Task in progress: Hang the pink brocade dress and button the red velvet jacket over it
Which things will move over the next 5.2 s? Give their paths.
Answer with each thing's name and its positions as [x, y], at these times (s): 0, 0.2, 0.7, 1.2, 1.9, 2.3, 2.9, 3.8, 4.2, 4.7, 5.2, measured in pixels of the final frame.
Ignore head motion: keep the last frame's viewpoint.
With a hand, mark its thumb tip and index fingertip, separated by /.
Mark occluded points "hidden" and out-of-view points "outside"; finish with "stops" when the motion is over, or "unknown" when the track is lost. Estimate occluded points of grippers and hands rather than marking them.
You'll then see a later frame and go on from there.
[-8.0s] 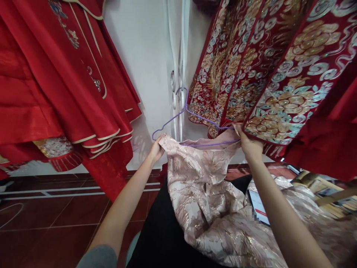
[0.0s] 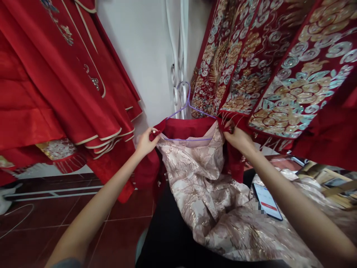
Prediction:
red velvet jacket: [189, 130] [191, 128] [196, 149] [193, 151] [193, 155] [191, 156] [192, 154] [192, 149] [191, 151] [194, 147] [192, 146]
left hand: [160, 134]/[157, 132] [179, 134]/[178, 132] [186, 146]/[184, 142] [185, 149]/[187, 144] [189, 146]/[187, 145] [187, 146]/[185, 145] [192, 148]/[192, 140] [186, 158]/[185, 153] [174, 161]/[169, 154] [173, 158]/[170, 151] [173, 156]/[171, 152]
right hand: [226, 130]/[225, 129] [204, 141]/[204, 136] [195, 146]/[194, 143] [194, 143]/[193, 140] [192, 144]/[190, 140] [187, 145]/[189, 142] [194, 149]/[196, 136] [205, 163]/[204, 156] [197, 177]/[192, 166] [178, 155]/[173, 152] [175, 155]/[171, 152]

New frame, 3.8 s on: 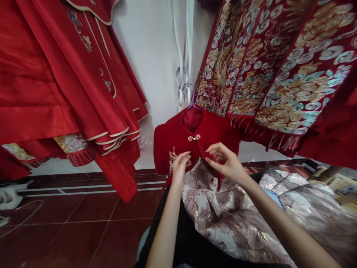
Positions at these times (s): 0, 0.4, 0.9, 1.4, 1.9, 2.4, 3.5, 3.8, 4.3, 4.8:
left hand: [189, 155]/[189, 152] [177, 159]/[173, 152] [176, 155]/[174, 149] [177, 154]/[175, 150] [176, 153]/[175, 151] [175, 172]/[173, 169] [181, 171]/[180, 169] stops
right hand: [208, 159]/[207, 153] [200, 171]/[195, 162] [181, 153]/[177, 150] [179, 153]/[175, 150] [179, 149]/[177, 148] [195, 171]/[195, 167] [184, 168]/[181, 166] stops

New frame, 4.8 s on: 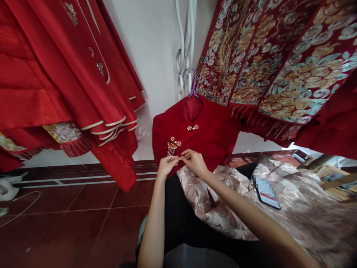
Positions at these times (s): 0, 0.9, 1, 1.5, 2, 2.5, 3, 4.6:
red velvet jacket: [195, 137] [196, 137] [196, 137] [196, 137] [196, 139] [196, 139] [199, 141] [196, 115]
left hand: [181, 159]/[179, 158] [182, 160]/[178, 158] [182, 160]/[178, 158] [182, 160]/[180, 158] [176, 143]/[177, 143] [181, 139]/[183, 142] [196, 129]/[194, 129] unknown
right hand: [183, 157]/[182, 155] [186, 165]/[183, 158] [186, 165]/[183, 158] [186, 164]/[183, 157] [195, 165]/[195, 160] [196, 167]/[198, 161] [211, 170]/[213, 164] [227, 110]/[228, 106]

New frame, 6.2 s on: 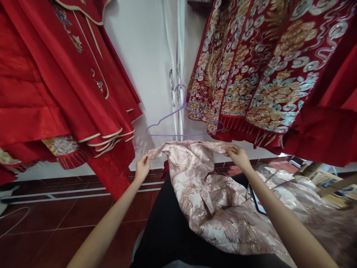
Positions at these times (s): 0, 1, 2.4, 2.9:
left hand: [152, 154]/[154, 155] [156, 133]/[160, 132] [156, 133]/[159, 134] [144, 142]/[143, 140]
right hand: [224, 147]/[224, 148] [240, 137]/[242, 137] [209, 121]/[208, 122] [209, 121]/[208, 123]

